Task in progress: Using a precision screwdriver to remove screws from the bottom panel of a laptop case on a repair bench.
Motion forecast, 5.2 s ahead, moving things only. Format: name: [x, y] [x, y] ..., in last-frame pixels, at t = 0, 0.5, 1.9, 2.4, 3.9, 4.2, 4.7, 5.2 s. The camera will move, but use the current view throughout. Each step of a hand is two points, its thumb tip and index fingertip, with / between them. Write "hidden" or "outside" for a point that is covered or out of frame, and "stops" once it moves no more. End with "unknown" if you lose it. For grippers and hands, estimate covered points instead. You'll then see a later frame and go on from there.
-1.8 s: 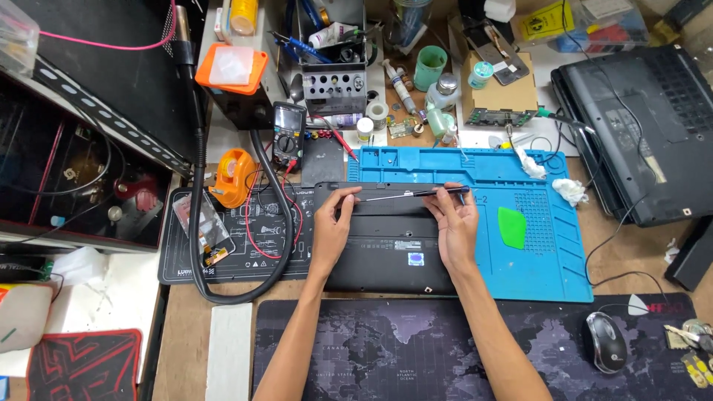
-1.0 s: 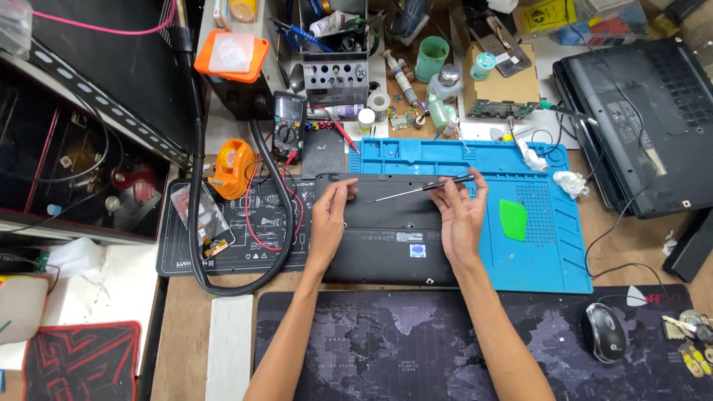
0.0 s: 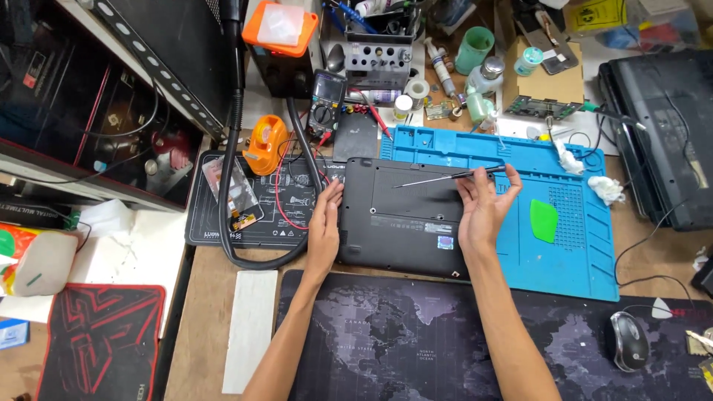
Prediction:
dark-handled precision screwdriver: [451, 177] [393, 209] [341, 252] [346, 254] hidden hidden [355, 254] [341, 272]
left hand: [333, 203]/[338, 178] [326, 222]/[332, 197] [341, 265]/[343, 255] [341, 266]/[343, 255] [339, 264]/[340, 254] [338, 264]/[337, 252] [340, 265]/[342, 255] [330, 279]/[341, 256]
right hand: [482, 169]/[508, 166] [407, 204]/[437, 183] [347, 265]/[349, 255] [352, 269]/[359, 257] [351, 269]/[355, 255] [356, 263]/[350, 256] [354, 266]/[360, 251] [342, 285]/[343, 277]

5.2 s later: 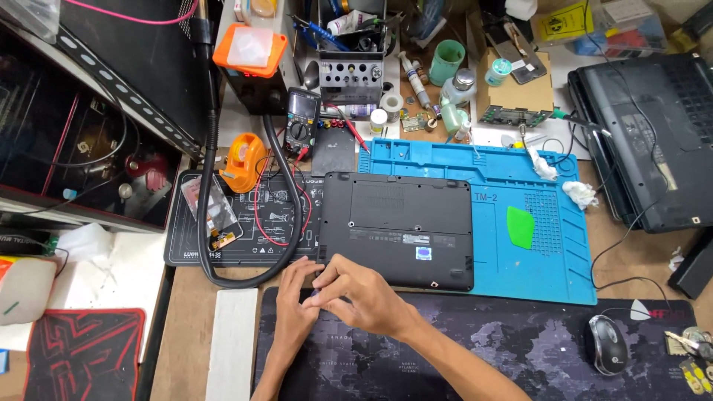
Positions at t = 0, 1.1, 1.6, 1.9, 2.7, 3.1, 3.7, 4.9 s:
dark-handled precision screwdriver: [315, 288] [319, 278] [307, 299] [311, 286] [316, 266] [309, 270] [482, 184] [492, 183]
left hand: [311, 294]/[322, 270] [320, 283]/[325, 264] [331, 293]/[326, 262] [322, 288]/[325, 263] [321, 278]/[323, 263] [320, 281]/[325, 262] [341, 245]/[342, 229] [381, 149]/[382, 148]
right hand: [317, 301]/[315, 294] [320, 294]/[315, 290] [319, 304]/[307, 307] [313, 299]/[315, 292] [316, 277]/[309, 264] [325, 272]/[314, 264] [476, 188]/[475, 187] [489, 187]/[485, 185]

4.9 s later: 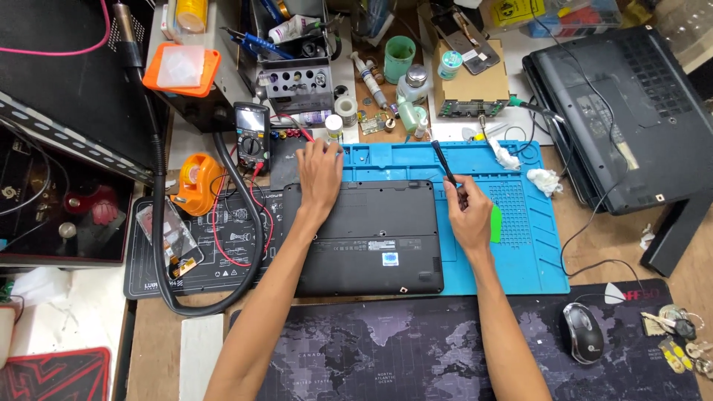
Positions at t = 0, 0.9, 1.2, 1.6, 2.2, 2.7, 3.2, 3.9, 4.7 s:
dark-handled precision screwdriver: [452, 180] [451, 181] [450, 180] [444, 183] [397, 182] [393, 189] [386, 194] stops
left hand: [341, 156]/[341, 155] [343, 154]/[344, 152] [339, 158]/[342, 160] [311, 202]/[307, 206] [313, 203]/[312, 201] [318, 205]/[320, 202] [323, 210]/[328, 208] [328, 212]/[339, 207] [328, 214]/[339, 208]
right hand: [450, 185]/[446, 183] [448, 185]/[445, 183] [448, 184]/[445, 183] [441, 184]/[439, 179] [413, 174]/[408, 172] [407, 185]/[412, 177] stops

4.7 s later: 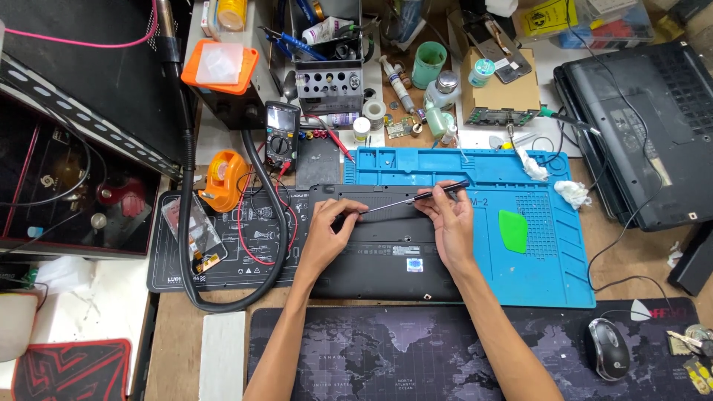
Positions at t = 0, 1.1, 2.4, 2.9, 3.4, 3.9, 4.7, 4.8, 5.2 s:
dark-handled precision screwdriver: [414, 198] [413, 199] [431, 193] [533, 165] [485, 172] [479, 169] [485, 174] stops
left hand: [355, 215]/[368, 210] [356, 217]/[369, 213] [360, 208]/[363, 185] [395, 223]/[391, 190] [424, 222]/[425, 189] [424, 223]/[425, 190] unknown
right hand: [437, 189]/[439, 184] [433, 191]/[437, 185] [453, 188]/[463, 173] [544, 161]/[606, 150] [487, 167]/[509, 149] [484, 162]/[500, 149] [498, 161]/[518, 154] stops

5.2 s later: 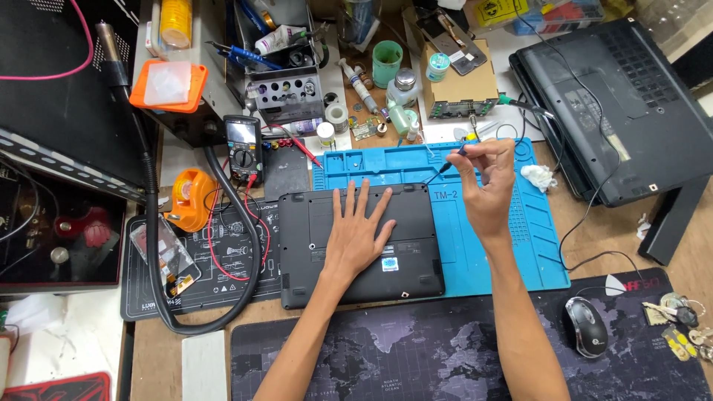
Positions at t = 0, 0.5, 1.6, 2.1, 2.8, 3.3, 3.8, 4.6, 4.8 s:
dark-handled precision screwdriver: [444, 168] [441, 167] [444, 160] [466, 179] [449, 192] stops
right hand: [456, 152]/[469, 146] [452, 152]/[465, 144] [438, 165]/[470, 134] [459, 179]/[460, 167] [443, 197]/[444, 187] stops

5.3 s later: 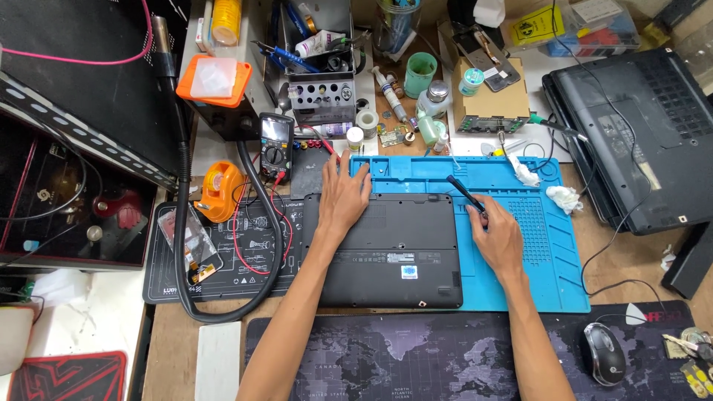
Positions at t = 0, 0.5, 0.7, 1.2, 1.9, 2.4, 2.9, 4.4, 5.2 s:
dark-handled precision screwdriver: [475, 203] [474, 203] [475, 202] [475, 202] [476, 203] [477, 203] [479, 204] [405, 206] [407, 206]
left hand: [367, 175]/[366, 168] [364, 174]/[365, 168] [364, 174]/[365, 167] [363, 176]/[366, 169] [363, 175]/[362, 171] [360, 170]/[359, 168] [359, 168]/[357, 169] [345, 216]/[345, 218] [350, 218]/[351, 221]
right hand: [469, 208]/[469, 200] [469, 208]/[469, 200] [469, 208]/[469, 200] [469, 208]/[469, 200] [469, 208]/[469, 200] [470, 207]/[470, 200] [472, 207]/[472, 200] [426, 202]/[433, 191] [430, 203]/[436, 193]

